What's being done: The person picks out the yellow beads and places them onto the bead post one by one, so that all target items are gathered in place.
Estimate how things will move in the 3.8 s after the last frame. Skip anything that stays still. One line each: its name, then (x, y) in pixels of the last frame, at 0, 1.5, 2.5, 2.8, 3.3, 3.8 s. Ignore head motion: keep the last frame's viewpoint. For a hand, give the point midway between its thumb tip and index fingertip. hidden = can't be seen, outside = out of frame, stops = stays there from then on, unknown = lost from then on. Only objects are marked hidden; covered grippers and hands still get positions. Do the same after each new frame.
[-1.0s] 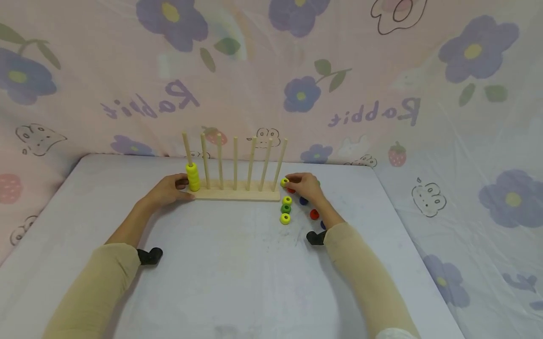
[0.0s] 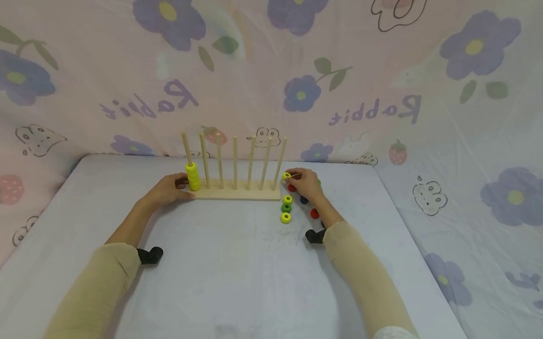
yellow bead: (286, 176) (294, 145) (274, 123) (263, 120) (240, 115) (215, 116)
right hand: (288, 176) (295, 144) (276, 123) (264, 119) (240, 115) (215, 116)

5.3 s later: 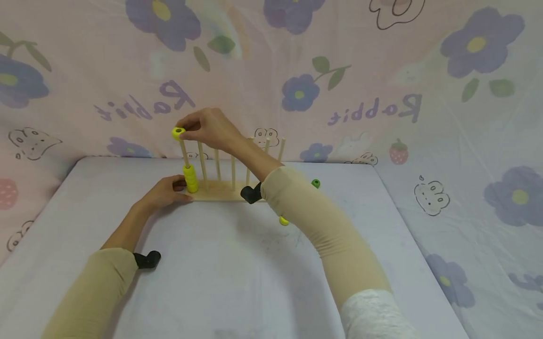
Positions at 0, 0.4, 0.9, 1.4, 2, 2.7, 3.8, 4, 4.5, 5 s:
yellow bead: (178, 133) (179, 136) (187, 164) stops
right hand: (178, 132) (178, 135) (180, 132) (189, 120) (226, 124) (255, 135) (286, 174) (290, 180) (292, 193) (293, 198)

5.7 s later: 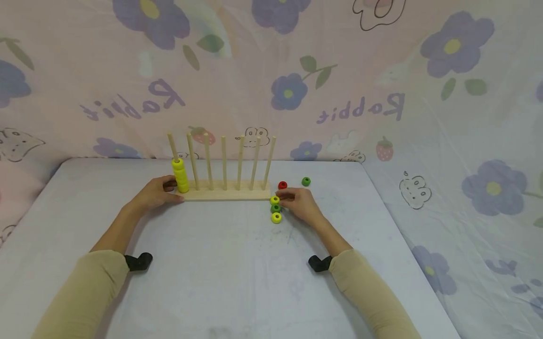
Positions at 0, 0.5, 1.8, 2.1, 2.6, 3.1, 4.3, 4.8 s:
yellow bead: (275, 201) (273, 202) (274, 194) (273, 189) (272, 178) (265, 170) (225, 147) (208, 140)
right hand: (280, 199) (277, 203) (277, 195) (275, 189) (274, 179) (266, 170) (226, 149) (207, 140)

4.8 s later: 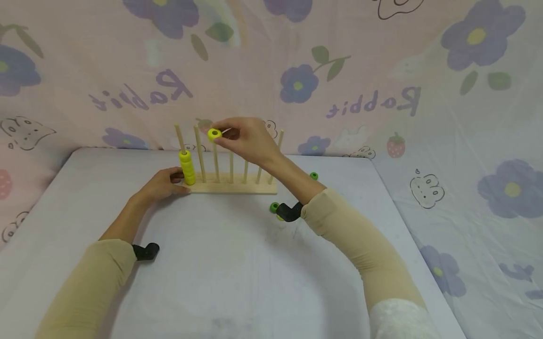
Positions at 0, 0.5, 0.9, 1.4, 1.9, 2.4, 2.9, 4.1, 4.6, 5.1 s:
yellow bead: (215, 134) (202, 121) (190, 117) (177, 117) (176, 122) (177, 125) (183, 150) stops
right hand: (214, 133) (200, 121) (188, 116) (176, 116) (175, 122) (176, 126) (177, 124) (216, 131) (240, 147) (258, 170)

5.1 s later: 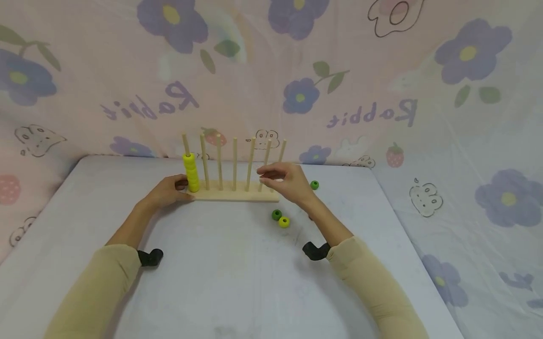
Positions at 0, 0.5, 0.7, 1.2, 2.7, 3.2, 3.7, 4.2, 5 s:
yellow bead: (284, 222) (284, 222) (284, 222) (284, 222) (283, 224) (282, 220) (279, 209) (273, 197) (260, 176)
right hand: (261, 177) (277, 196) (281, 200) (289, 214) (284, 225) (284, 220) (281, 210) (275, 197) (261, 176)

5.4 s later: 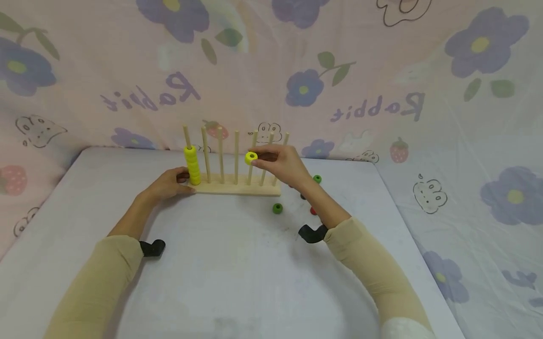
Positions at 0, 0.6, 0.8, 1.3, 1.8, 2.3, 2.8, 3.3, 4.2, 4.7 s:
yellow bead: (251, 157) (234, 135) (227, 130) (208, 123) (195, 117) (186, 118) (184, 127) (184, 132) (189, 145) (189, 145)
left hand: (194, 181) (194, 180) (194, 181) (192, 182) (194, 182) (193, 181) (193, 181) (193, 181) (189, 177) (183, 170)
right hand: (252, 158) (235, 135) (227, 129) (207, 122) (195, 117) (185, 118) (183, 126) (185, 126) (202, 114) (243, 115)

